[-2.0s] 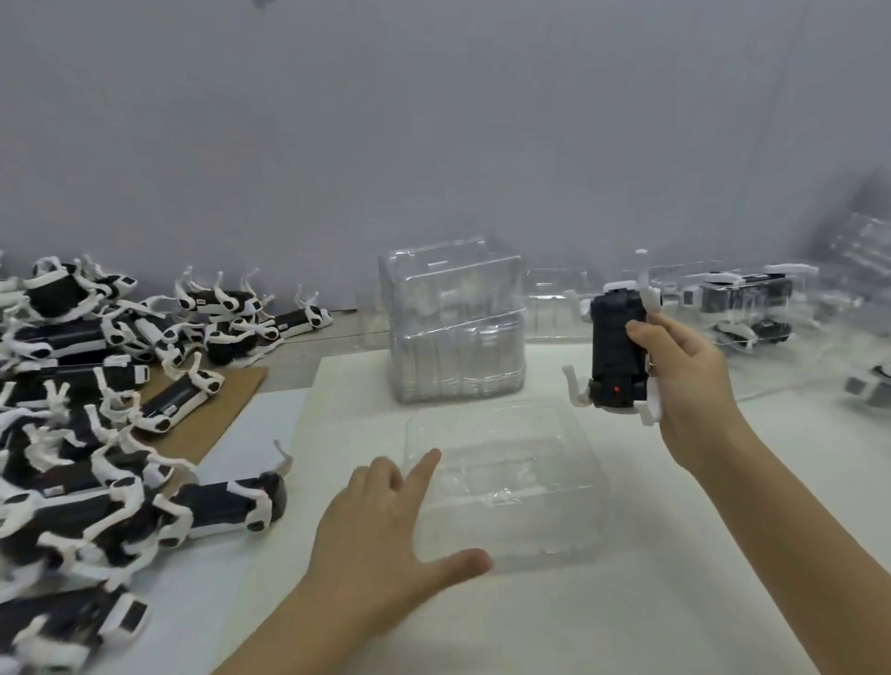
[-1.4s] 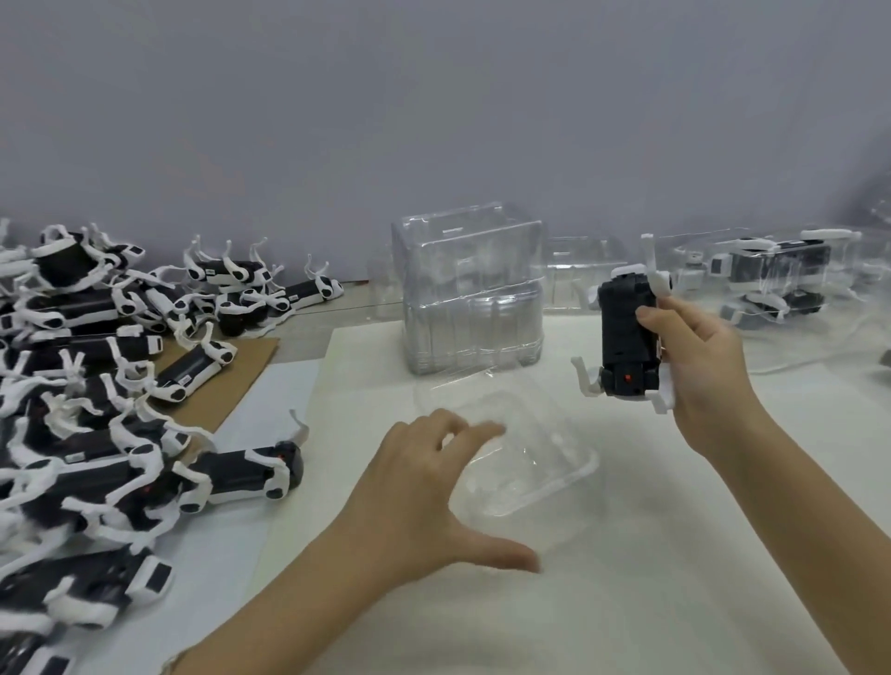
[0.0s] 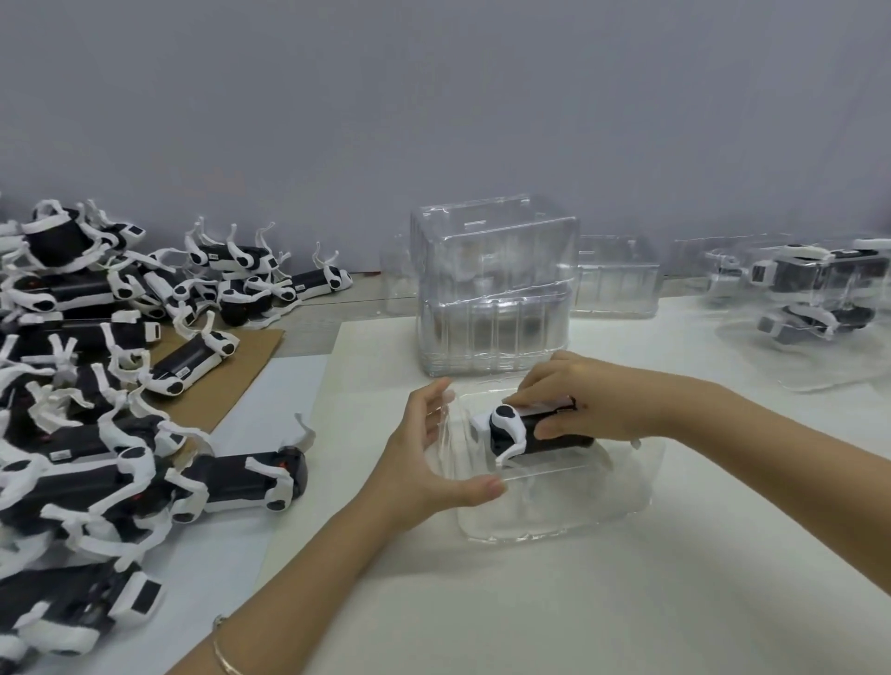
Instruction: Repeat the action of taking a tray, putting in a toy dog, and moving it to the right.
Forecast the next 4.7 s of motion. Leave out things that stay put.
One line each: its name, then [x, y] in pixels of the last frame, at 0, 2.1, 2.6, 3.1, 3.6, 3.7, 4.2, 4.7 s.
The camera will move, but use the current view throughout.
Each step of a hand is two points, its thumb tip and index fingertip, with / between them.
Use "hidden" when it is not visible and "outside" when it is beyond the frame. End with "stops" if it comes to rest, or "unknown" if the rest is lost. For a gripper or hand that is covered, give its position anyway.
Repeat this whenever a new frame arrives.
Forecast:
black and white toy dog: [540, 429] [621, 365] [593, 348] [567, 355] [615, 421] [647, 461] [769, 432] [888, 389]
clear plastic tray: [550, 466] [685, 399] [631, 363] [564, 377] [612, 428] [641, 478] [761, 458] [865, 421]
left hand: [506, 493]/[458, 384] [661, 409]/[659, 326] [614, 397]/[624, 348] [567, 335]/[504, 235] [629, 397]/[539, 323] [644, 452]/[567, 362] [850, 435]/[737, 393] outside/[842, 359]
right hand: [532, 426]/[497, 400] [589, 394]/[543, 397] [616, 387]/[571, 390] [654, 359]/[692, 297] [694, 383]/[714, 338] [747, 404]/[768, 364] outside outside

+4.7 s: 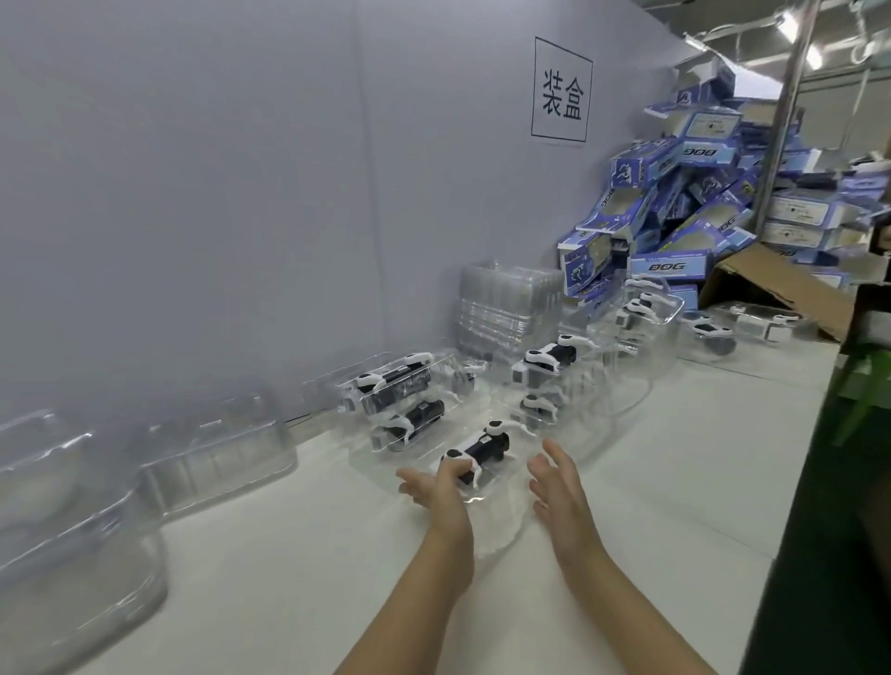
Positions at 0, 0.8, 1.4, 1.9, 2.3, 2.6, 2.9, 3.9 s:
left hand: [476, 461]/[421, 461] [105, 584]/[75, 551] outside outside outside outside outside outside
right hand: [520, 461]/[533, 431] [396, 500]/[421, 440] outside outside outside outside outside outside

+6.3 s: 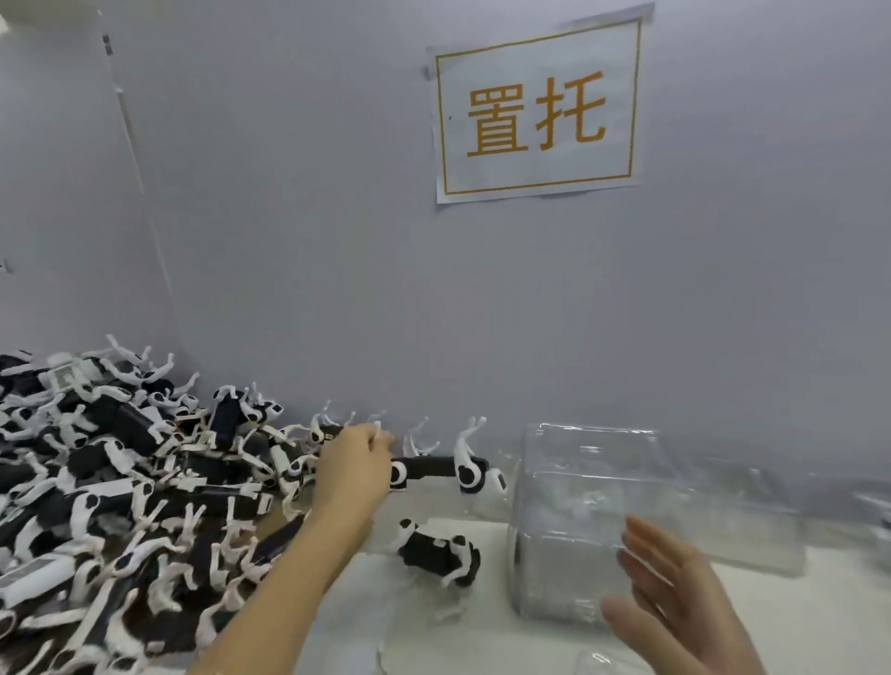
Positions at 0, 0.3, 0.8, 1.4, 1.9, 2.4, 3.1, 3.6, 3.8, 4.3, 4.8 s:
clear plastic tray: [613, 665] [613, 665] [613, 665] [613, 665] [613, 665] [613, 665] outside outside outside outside outside
black and white toy dog: hidden [461, 437] [710, 527] [636, 548] [623, 530] [649, 552] [794, 655] [668, 619] [693, 634] outside outside

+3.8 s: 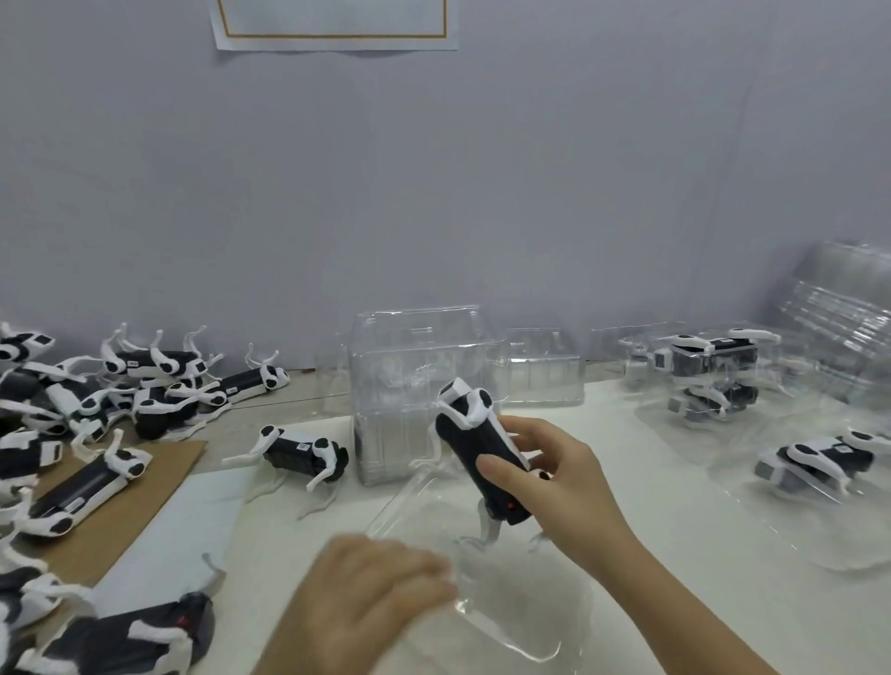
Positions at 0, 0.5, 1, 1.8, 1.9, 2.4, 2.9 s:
clear plastic tray: [480, 571] [458, 580] [447, 576] [451, 510] [448, 496] [455, 435] [431, 445]
black and white toy dog: [486, 454] [468, 504] [450, 558] [457, 488] [456, 476] [462, 432] [420, 425]
left hand: [455, 615]/[474, 595] [444, 651]/[399, 526] [413, 654]/[375, 486] [420, 485]/[377, 433] [425, 466]/[361, 403] [413, 411]/[386, 357] [439, 471]/[431, 414]
right hand: [480, 462]/[486, 423] [471, 515]/[456, 464] [442, 555]/[415, 513] [502, 497]/[505, 417] [501, 488]/[512, 407] [499, 433]/[517, 375] [461, 427]/[403, 468]

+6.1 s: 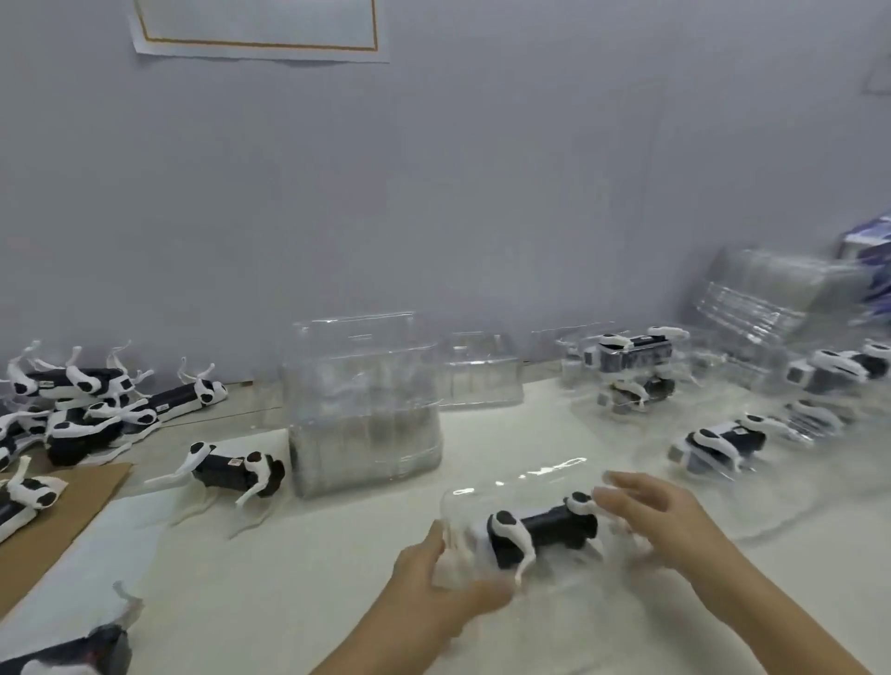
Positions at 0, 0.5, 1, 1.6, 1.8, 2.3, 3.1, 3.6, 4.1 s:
clear plastic tray: [536, 550] [640, 494] [662, 462] [824, 409] [799, 400] [810, 405] [808, 408] hidden hidden
black and white toy dog: [543, 530] [640, 469] [659, 442] [818, 391] [799, 382] [810, 387] [799, 385] hidden hidden
left hand: [518, 597]/[501, 508] [611, 542]/[520, 474] [622, 493]/[544, 448] [699, 462]/[659, 398] [770, 438]/[721, 377] [728, 392]/[652, 435] [492, 428]/[443, 386] [337, 432]/[259, 381] [312, 392]/[316, 390]
right hand: [586, 490]/[594, 472] [846, 508]/[884, 501] [778, 485]/[798, 453] [829, 485]/[836, 463] [846, 485]/[856, 468] [847, 487]/[875, 451] [779, 503]/[802, 451] [343, 401]/[358, 341] [329, 334]/[357, 333]

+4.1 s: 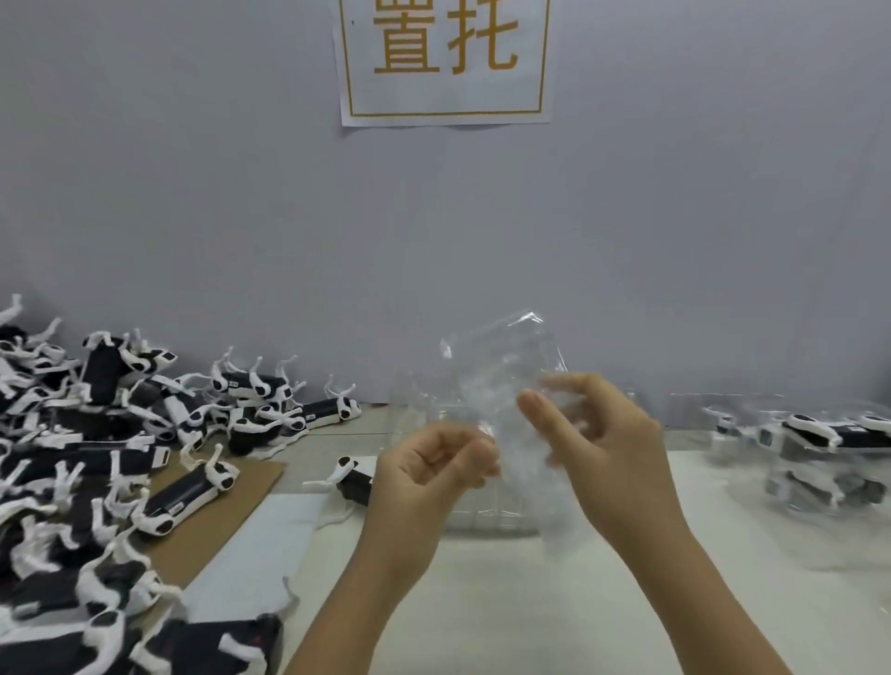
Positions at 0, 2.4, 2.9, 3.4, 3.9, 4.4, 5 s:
clear plastic tray: [515, 425] hidden hidden [529, 566] [529, 566] [530, 598] [531, 644]
black and white toy dog: hidden hidden hidden hidden hidden [537, 549] [683, 451]

